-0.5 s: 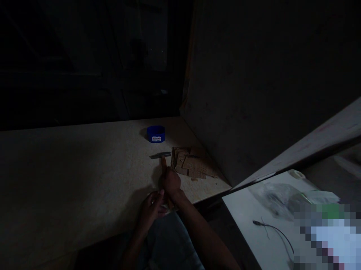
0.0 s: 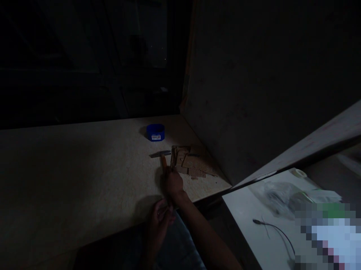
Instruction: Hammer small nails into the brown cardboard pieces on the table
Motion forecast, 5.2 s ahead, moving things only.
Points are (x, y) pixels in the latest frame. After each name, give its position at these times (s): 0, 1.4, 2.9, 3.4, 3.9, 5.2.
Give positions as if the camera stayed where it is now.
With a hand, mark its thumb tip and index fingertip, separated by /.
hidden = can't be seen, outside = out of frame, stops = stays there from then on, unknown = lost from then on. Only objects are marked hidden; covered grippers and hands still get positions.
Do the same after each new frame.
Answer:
stack of brown cardboard pieces: (191, 161) (191, 161) hidden (189, 159) (188, 160) (31, 233)
left hand: (172, 205)/(166, 200) (176, 237)/(182, 243) unknown
right hand: (165, 175)/(166, 172) (180, 222)/(178, 227) unknown

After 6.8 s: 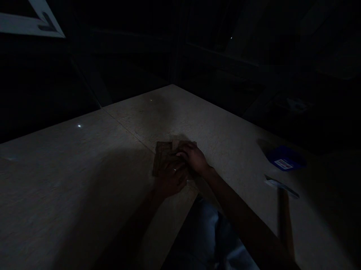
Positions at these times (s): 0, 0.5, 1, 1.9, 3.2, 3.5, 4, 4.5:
left hand: (185, 175)/(186, 169) (187, 174)/(188, 164) (187, 173)/(187, 163) (180, 167)/(180, 165) stops
right hand: (177, 154)/(177, 152) (182, 157)/(173, 151) (180, 155)/(176, 145) (199, 139)/(195, 138) (176, 161)/(171, 161) (178, 157)/(175, 155) (197, 142)/(197, 141) (174, 156)/(175, 158)

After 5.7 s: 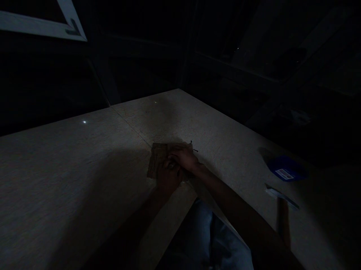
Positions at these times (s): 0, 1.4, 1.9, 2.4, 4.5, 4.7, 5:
right hand: (169, 157)/(168, 159) (198, 141)/(195, 139) (167, 157)/(166, 158) (167, 157)/(164, 158) (171, 156)/(169, 157) (173, 152)/(171, 151) (194, 143)/(194, 142)

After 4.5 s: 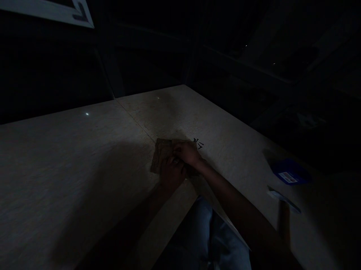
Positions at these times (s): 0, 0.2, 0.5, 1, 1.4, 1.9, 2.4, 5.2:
stack of brown cardboard pieces: (175, 157) (175, 157) (175, 157) (175, 157) (178, 157) (180, 157) (180, 159) (255, 195)
left hand: (184, 166)/(185, 164) (184, 166)/(185, 165) (184, 166)/(185, 164) (184, 166)/(185, 164) (184, 165)/(186, 163) (165, 145)/(165, 142) unknown
right hand: (175, 152)/(173, 154) (178, 148)/(175, 147) (198, 141)/(199, 139) (208, 139)/(205, 140) (201, 154)/(203, 153) (202, 161)/(206, 159) (200, 161)/(202, 160) (278, 203)/(280, 204)

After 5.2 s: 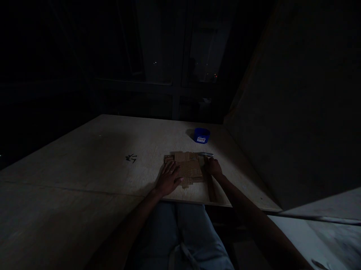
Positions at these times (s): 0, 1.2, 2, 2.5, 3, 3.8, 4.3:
hammer with wooden handle: (210, 174) (224, 176) (224, 179) (227, 181) stops
left hand: (182, 179)/(180, 167) (184, 180)/(184, 167) (182, 171)/(178, 159) (185, 168)/(181, 159) (191, 175)/(193, 168) (181, 167)/(180, 159) (136, 161)/(130, 155)
right hand: (203, 161)/(205, 160) (218, 166)/(215, 163) (217, 167)/(217, 163) (218, 168)/(218, 163) (219, 169)/(219, 164) (221, 167)/(219, 163) (226, 166)/(222, 161)

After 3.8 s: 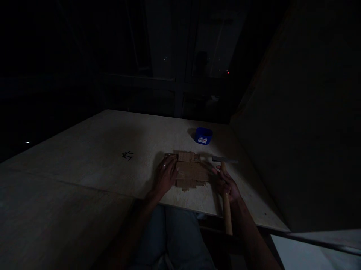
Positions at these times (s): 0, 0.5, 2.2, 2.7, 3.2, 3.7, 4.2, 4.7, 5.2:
small dark nail: hidden hidden (100, 173) (144, 154) (183, 159) (182, 157) (189, 160) (190, 163) (189, 164)
left hand: (176, 169)/(176, 160) (132, 158)/(127, 152) (103, 169)/(103, 170) (144, 156)/(144, 152) (188, 162)/(185, 163) (182, 159)/(184, 159) (188, 164)/(191, 161) (189, 165)/(192, 165) (189, 164)/(190, 162)

